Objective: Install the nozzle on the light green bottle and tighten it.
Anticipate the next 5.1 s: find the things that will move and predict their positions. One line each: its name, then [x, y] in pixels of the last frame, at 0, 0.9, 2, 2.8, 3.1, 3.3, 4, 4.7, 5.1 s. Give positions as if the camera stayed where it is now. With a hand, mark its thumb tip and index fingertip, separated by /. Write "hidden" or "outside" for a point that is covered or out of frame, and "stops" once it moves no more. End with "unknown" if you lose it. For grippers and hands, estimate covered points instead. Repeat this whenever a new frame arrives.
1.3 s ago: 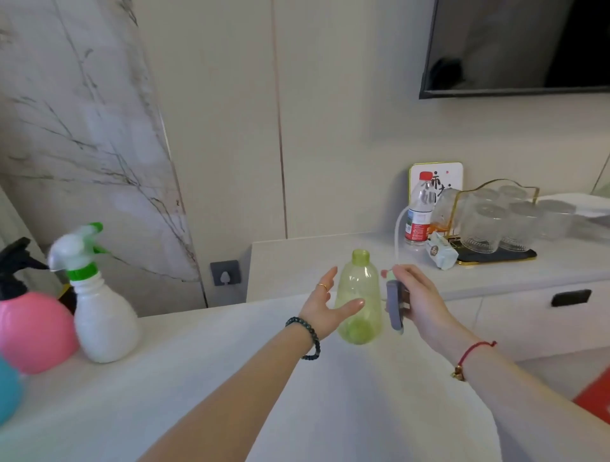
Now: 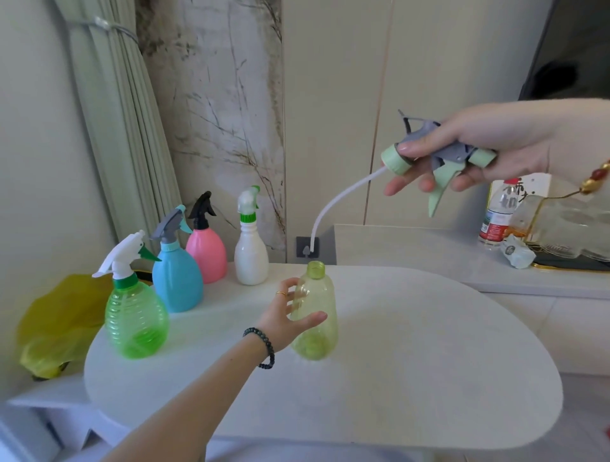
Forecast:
light green translucent bottle: [315, 314] [316, 314] [315, 316] [315, 316] [314, 316] [314, 316] [312, 316] [298, 316] [300, 315]
gray and pale green spray nozzle with tube: [441, 155] [329, 237] [325, 262] [328, 256] [323, 255] [321, 251] [313, 267] [298, 248] [298, 248]
left hand: [324, 313]/[303, 280] [326, 315]/[304, 280] [327, 315]/[303, 280] [328, 318]/[304, 279] [327, 318]/[303, 280] [327, 316]/[304, 280] [344, 243]/[328, 220] [295, 244]/[311, 229] [295, 244]/[311, 229]
right hand: [395, 152]/[385, 170] [324, 254]/[331, 247] [297, 267]/[315, 255] [316, 275]/[319, 268] [285, 245]/[313, 258] [332, 244]/[319, 227] [296, 270]/[307, 262] [285, 269]/[296, 262] [284, 265]/[291, 254]

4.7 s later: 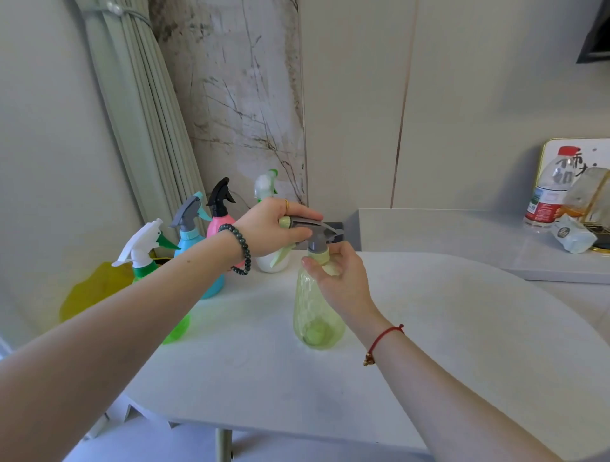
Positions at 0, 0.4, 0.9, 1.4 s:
light green translucent bottle: [317, 307] [319, 306] [319, 301] [263, 280]
gray and pale green spray nozzle with tube: [315, 234] [315, 234] [312, 230] [259, 217]
left hand: [312, 230]/[329, 214] [312, 230]/[329, 213] [289, 300]/[288, 288] [253, 280]/[247, 268]
right hand: [302, 256]/[314, 249] [301, 253]/[309, 240] [299, 330]/[322, 266] [251, 310]/[274, 267]

